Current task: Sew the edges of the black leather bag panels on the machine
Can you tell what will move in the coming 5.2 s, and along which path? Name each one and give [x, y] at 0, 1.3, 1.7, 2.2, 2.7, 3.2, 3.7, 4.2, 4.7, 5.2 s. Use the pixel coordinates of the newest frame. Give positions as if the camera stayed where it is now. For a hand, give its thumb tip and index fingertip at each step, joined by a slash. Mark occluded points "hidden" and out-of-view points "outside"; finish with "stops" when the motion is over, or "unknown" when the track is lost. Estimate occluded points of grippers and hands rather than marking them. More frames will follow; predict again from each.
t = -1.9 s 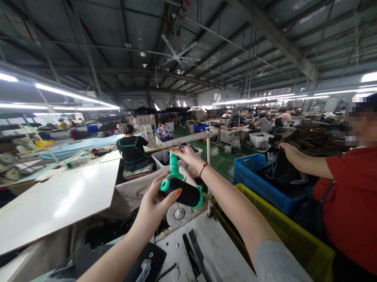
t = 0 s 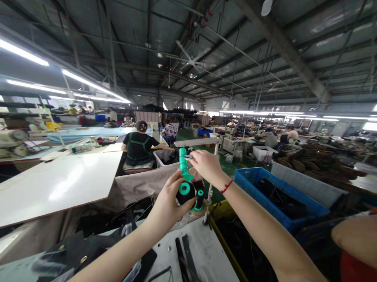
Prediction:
full black thread spool: [186, 193] hidden hidden [173, 192] [167, 193] [177, 190] [186, 192] [187, 199] [185, 208] [184, 210]
empty green spool: [184, 163] [179, 162] [178, 162] [178, 162] [177, 162] [180, 161] [183, 161] [185, 165] [184, 169] [184, 171]
small metal thread snips: [190, 157] hidden hidden [181, 158] hidden hidden hidden hidden [197, 172] [193, 169]
left hand: [193, 197]/[189, 183] [190, 201]/[188, 184] [190, 199]/[188, 184] [187, 195]/[189, 183] [187, 193]/[189, 185] [191, 198]/[192, 176] [190, 197]/[191, 178] [192, 207]/[192, 185] [190, 215]/[189, 193] [188, 215]/[187, 194]
right hand: [190, 160]/[192, 159] [181, 158]/[183, 159] [183, 160]/[184, 158] [183, 161]/[187, 162] [183, 157]/[183, 159] [185, 164]/[190, 169] [182, 163]/[185, 167] [183, 167]/[184, 169] [187, 177]/[187, 181] [184, 170]/[185, 171]

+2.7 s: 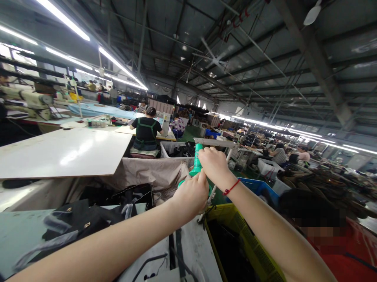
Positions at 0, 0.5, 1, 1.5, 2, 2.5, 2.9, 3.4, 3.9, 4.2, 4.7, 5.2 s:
full black thread spool: [184, 186] [195, 186] [204, 191] [205, 198] [205, 206] [204, 208] [202, 204] [202, 202] [197, 193] [191, 194] [190, 207] [193, 203]
empty green spool: [198, 159] [201, 159] [204, 159] [206, 164] [206, 169] [205, 170] [204, 171] [204, 171] [202, 170] [199, 167] [197, 174] [199, 173]
small metal thread snips: hidden hidden hidden hidden [217, 174] [211, 169] [211, 156] [212, 160] [215, 160] [216, 157] [211, 159] [211, 157]
left hand: [203, 192]/[206, 185] [207, 197]/[211, 177] [207, 197]/[211, 179] [209, 206]/[212, 186] [208, 214]/[210, 193] [207, 213]/[208, 193] [204, 209]/[206, 191] [200, 201]/[202, 185] [193, 186]/[191, 171] [182, 182]/[183, 171] [182, 198]/[181, 180] [185, 195]/[184, 175]
right hand: [204, 156]/[203, 157] [205, 163]/[207, 169] [203, 162]/[203, 165] [203, 166]/[202, 168] [207, 177]/[205, 180] [204, 169]/[203, 169] [204, 157]/[203, 157] [205, 160]/[205, 161] [210, 160]/[206, 155] [210, 153]/[207, 161] [207, 158]/[203, 163] [208, 155]/[203, 162]

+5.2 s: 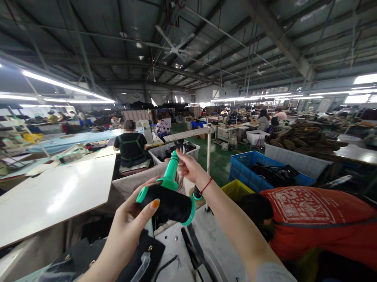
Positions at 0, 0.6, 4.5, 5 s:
empty green spool: [171, 171] [171, 170] [269, 235] hidden
right hand: [176, 149]/[176, 157] [178, 150]/[174, 153] [271, 231]/[273, 232] [277, 244]/[279, 245]

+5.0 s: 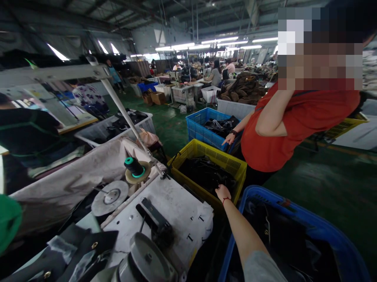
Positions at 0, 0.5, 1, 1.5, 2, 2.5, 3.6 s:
small metal thread snips: hidden [144, 176] hidden hidden hidden [231, 190] hidden
right hand: [215, 188]/[217, 187] [122, 181]/[127, 181] unknown

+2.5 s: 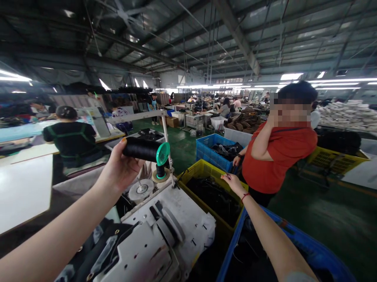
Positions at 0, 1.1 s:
full black thread spool: [145, 150] [169, 142]
left hand: [126, 142]/[132, 141] [157, 138]/[160, 139]
right hand: [222, 175]/[221, 178] [179, 166]/[182, 167]

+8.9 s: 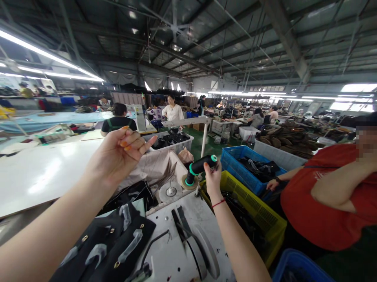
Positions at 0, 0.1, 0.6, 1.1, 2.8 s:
full black thread spool: hidden [191, 170] [170, 185] [171, 188] [171, 188]
left hand: [131, 131]/[123, 140] [133, 129]/[125, 135] [164, 154]/[161, 164] [168, 159]/[162, 168] [180, 180]/[177, 190]

